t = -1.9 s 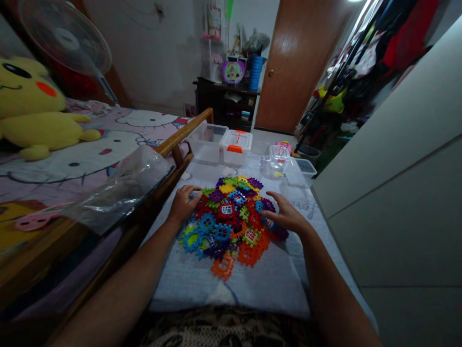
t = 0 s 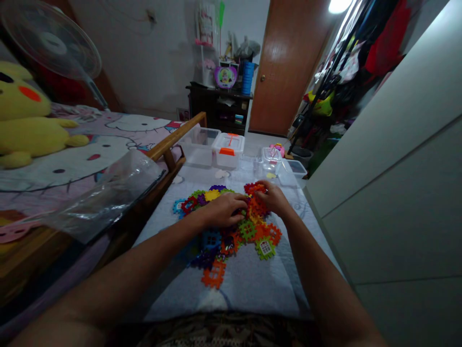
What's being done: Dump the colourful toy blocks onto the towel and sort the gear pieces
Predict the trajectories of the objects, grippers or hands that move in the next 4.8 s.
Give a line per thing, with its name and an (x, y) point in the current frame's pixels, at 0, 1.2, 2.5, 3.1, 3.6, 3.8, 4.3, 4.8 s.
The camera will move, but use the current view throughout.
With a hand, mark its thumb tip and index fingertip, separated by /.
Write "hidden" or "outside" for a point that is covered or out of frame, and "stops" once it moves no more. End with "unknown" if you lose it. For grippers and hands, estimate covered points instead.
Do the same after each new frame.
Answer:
orange gear piece: hidden hidden (293, 206) (285, 211) (275, 216) (277, 213) (287, 209) (291, 197)
left hand: (244, 218)/(247, 215) (201, 199)/(201, 193) stops
right hand: (256, 193)/(255, 188) (241, 188)/(242, 191) (290, 210)/(285, 203) (282, 216)/(283, 208) (270, 225)/(273, 215) (276, 219)/(277, 210) (285, 215)/(286, 206) (289, 202)/(290, 193)

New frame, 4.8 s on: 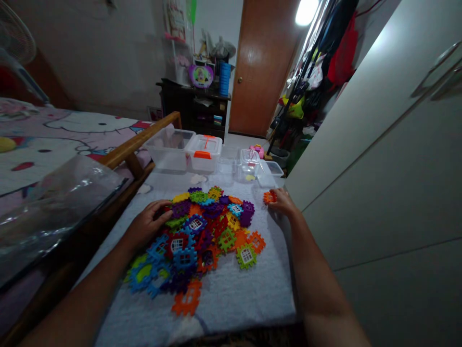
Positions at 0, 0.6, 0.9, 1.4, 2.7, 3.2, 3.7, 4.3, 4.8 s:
purple gear piece: (248, 208) (248, 208) (248, 208) (248, 208) (248, 208) (253, 204) (267, 214) stops
right hand: (269, 203)/(269, 194) (266, 198)/(274, 191) (268, 198)/(275, 191) (268, 196)/(276, 190) (257, 214)/(253, 202) (260, 205)/(255, 204) (273, 206)/(270, 209) (269, 221)/(269, 207) (262, 222)/(264, 211)

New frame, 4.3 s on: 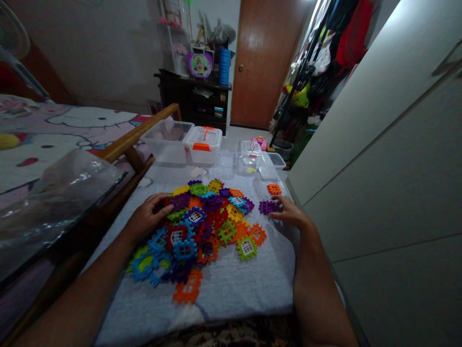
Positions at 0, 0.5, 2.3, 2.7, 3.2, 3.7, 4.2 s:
purple gear piece: (268, 207) (266, 205) (262, 194) stops
left hand: (174, 205)/(172, 198) (173, 205)/(173, 198) (174, 206)/(172, 199) (173, 205)/(172, 198) (173, 205)/(172, 198) (175, 197)/(172, 189) (229, 185)/(226, 182)

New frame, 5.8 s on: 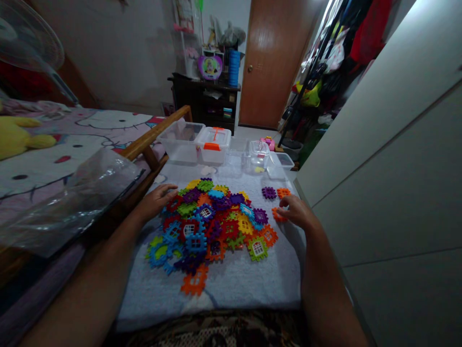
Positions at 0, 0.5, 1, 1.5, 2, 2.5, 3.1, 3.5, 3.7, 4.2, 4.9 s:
orange gear piece: (279, 214) (279, 214) (279, 214) (279, 214) (279, 214) (279, 214) (280, 210) (284, 192) stops
orange gear piece: (269, 235) (269, 238) (271, 239) (275, 232) (273, 235) (280, 213) (280, 207) (284, 190) stops
right hand: (277, 211)/(280, 211) (276, 231)/(273, 231) (278, 235)/(276, 234) (277, 227)/(275, 228) (274, 242)/(272, 232) (282, 221)/(275, 207) (282, 216)/(278, 205) (286, 199)/(283, 190) stops

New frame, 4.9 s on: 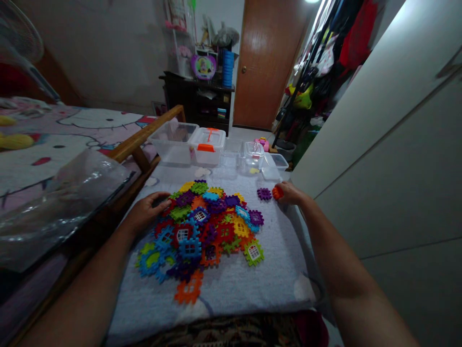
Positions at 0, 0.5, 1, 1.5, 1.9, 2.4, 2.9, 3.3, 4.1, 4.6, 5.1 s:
purple gear piece: (256, 218) (256, 218) (256, 218) (251, 213) (250, 213) (253, 215) (256, 217) (257, 214) (267, 207) (261, 218) (262, 218)
light blue window block: (243, 213) (243, 213) (243, 213) (242, 212) (239, 210) (235, 219) (237, 226) stops
right hand: (279, 200)/(276, 193) (275, 200)/(270, 184) (267, 202)/(262, 192) (243, 220)/(241, 210) (245, 218)/(242, 215) (246, 221)/(232, 214) (258, 209)/(250, 205) (258, 220)/(250, 211) (266, 211)/(266, 209) (260, 211)/(256, 209) (246, 211)/(243, 207)

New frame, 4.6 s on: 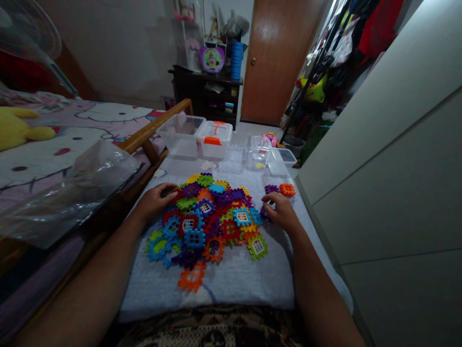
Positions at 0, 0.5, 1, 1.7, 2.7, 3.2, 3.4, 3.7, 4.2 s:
purple gear piece: (266, 213) (267, 213) (268, 213) (270, 210) (271, 210) (272, 189) (271, 188) (270, 189) hidden
right hand: (265, 205)/(261, 204) (251, 205)/(248, 201) (274, 203)/(275, 201) (271, 217)/(266, 202) (273, 217)/(271, 207) (276, 194)/(272, 182) (274, 197)/(269, 181) (274, 197)/(268, 186) (258, 196)/(252, 181)

